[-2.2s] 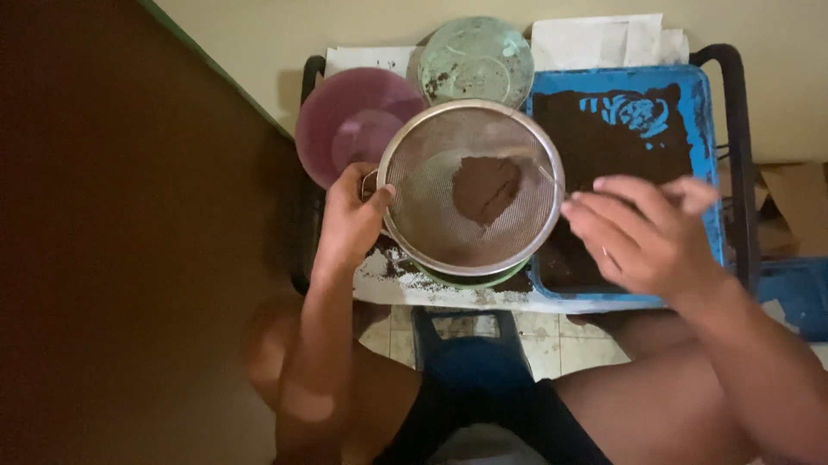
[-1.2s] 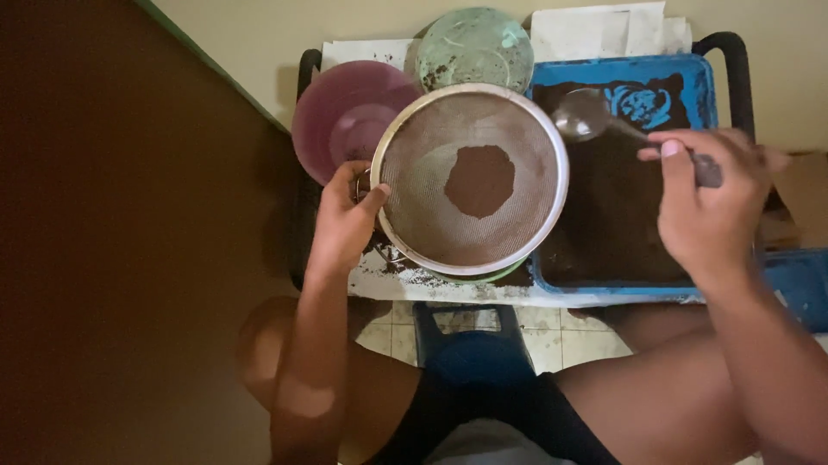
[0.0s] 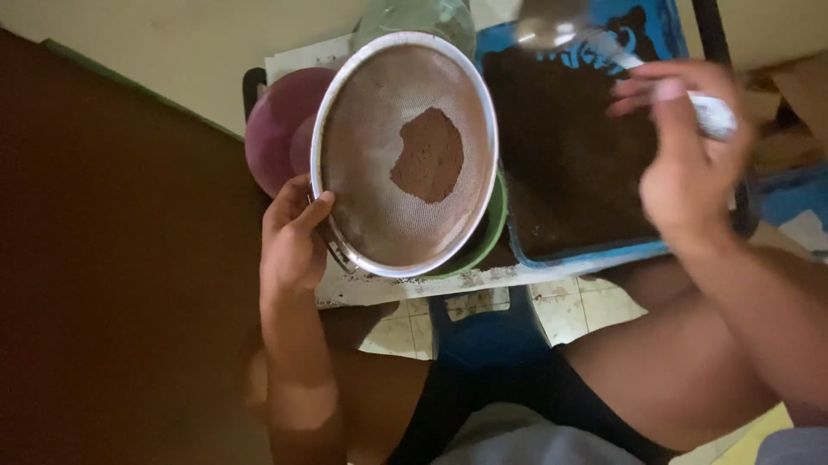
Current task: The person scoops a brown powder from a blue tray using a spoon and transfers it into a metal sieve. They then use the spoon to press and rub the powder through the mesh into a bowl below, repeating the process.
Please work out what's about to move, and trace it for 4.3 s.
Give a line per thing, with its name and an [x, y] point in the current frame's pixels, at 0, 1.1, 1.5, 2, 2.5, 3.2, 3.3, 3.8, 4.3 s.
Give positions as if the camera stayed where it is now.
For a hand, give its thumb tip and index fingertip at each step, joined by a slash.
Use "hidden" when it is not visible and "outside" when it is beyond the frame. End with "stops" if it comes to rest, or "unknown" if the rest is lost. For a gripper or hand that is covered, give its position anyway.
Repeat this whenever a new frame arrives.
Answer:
round metal mesh sieve: [404, 155] [380, 168] [375, 163] [398, 163] [410, 164] [405, 178] [402, 179] [406, 193] [410, 190]
large metal spoon: [618, 58] [534, 109] [528, 119] [517, 142] [539, 121] [548, 112] [576, 56] [495, 175] [660, 54]
left hand: [322, 200]/[324, 176] [313, 213]/[316, 192] [314, 211]/[314, 194] [326, 202]/[317, 185] [331, 208]/[329, 189] [333, 216]/[329, 198] [333, 217]/[328, 198] [338, 223]/[331, 200] [351, 222]/[325, 189]
right hand: [663, 96]/[653, 77] [590, 147]/[569, 120] [584, 140]/[559, 122] [577, 154]/[557, 147] [573, 156]/[559, 144] [573, 152]/[558, 124] [582, 154]/[577, 107] [561, 195]/[540, 173] [726, 21]/[706, 32]

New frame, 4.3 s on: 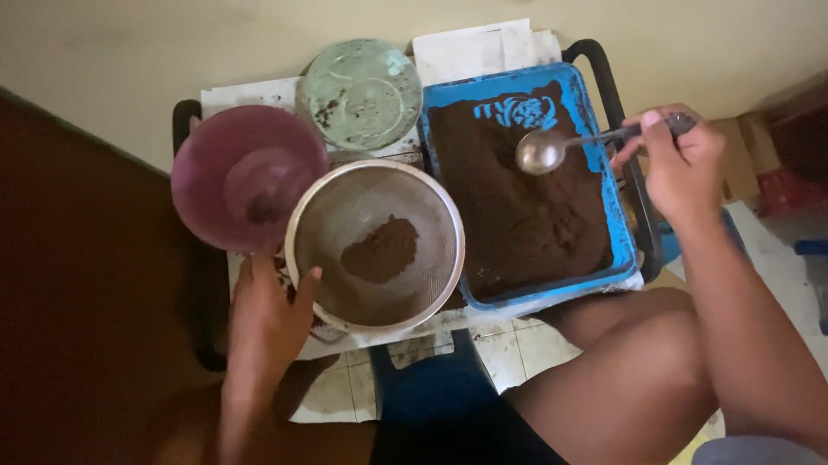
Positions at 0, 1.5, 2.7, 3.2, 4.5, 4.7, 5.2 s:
round metal mesh sieve: [375, 247] [376, 254] [379, 257] stops
large metal spoon: [598, 138] [565, 132] [551, 146] [572, 133] [536, 147] [552, 141] [560, 129]
left hand: [312, 281]/[282, 245] [295, 286]/[286, 255] [299, 288]/[291, 251] [296, 287]/[291, 257] [295, 293]/[290, 266] stops
right hand: [648, 121]/[634, 127] [611, 146]/[610, 134] [611, 149]/[601, 143] [618, 130]/[611, 126] [585, 175]/[581, 161] [599, 170]/[596, 158] [591, 128]/[587, 122]

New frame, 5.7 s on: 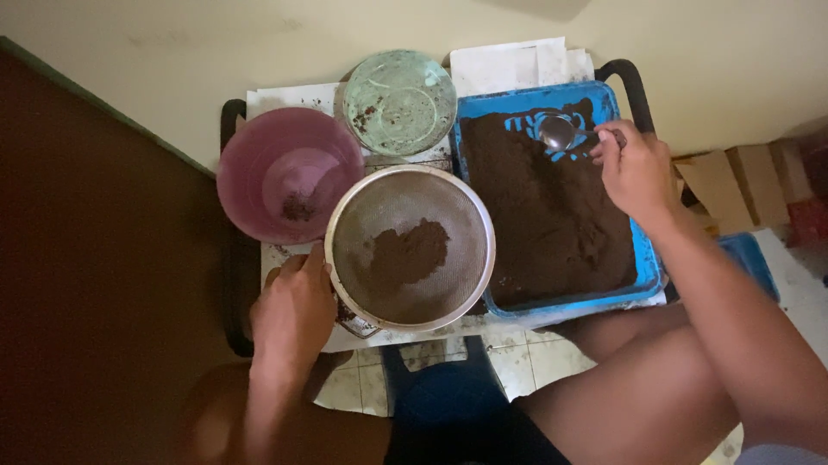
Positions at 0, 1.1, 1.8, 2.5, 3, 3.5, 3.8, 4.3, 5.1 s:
large metal spoon: [582, 134] [590, 133] [576, 131] [589, 141] [583, 134] [562, 123] [564, 133] [561, 151] [562, 123]
right hand: [608, 136]/[600, 133] [634, 140]/[630, 132] [602, 124]/[595, 130] [639, 144]/[632, 137] [620, 137]/[616, 131] [584, 126]/[575, 126] [588, 127]/[578, 130] [609, 158]/[605, 151] [588, 124]/[582, 119]

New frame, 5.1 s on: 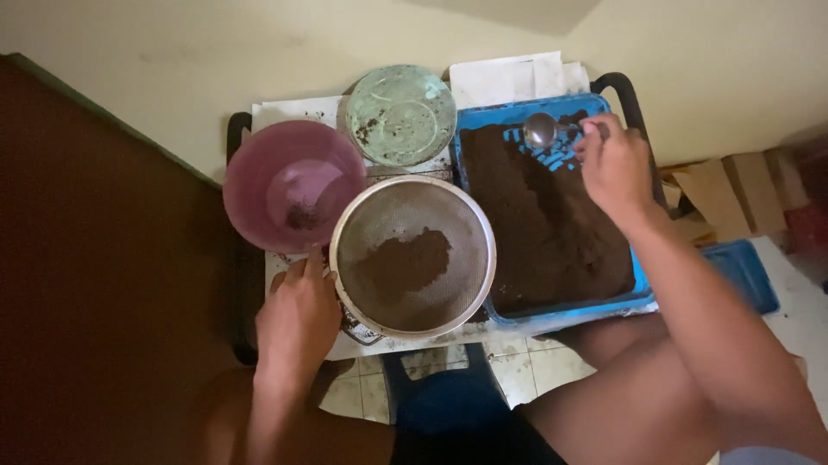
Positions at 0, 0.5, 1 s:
large metal spoon: [565, 128] [557, 128] [564, 152]
right hand: [591, 129]/[585, 124] [579, 122]/[574, 127] [610, 174]/[607, 162]

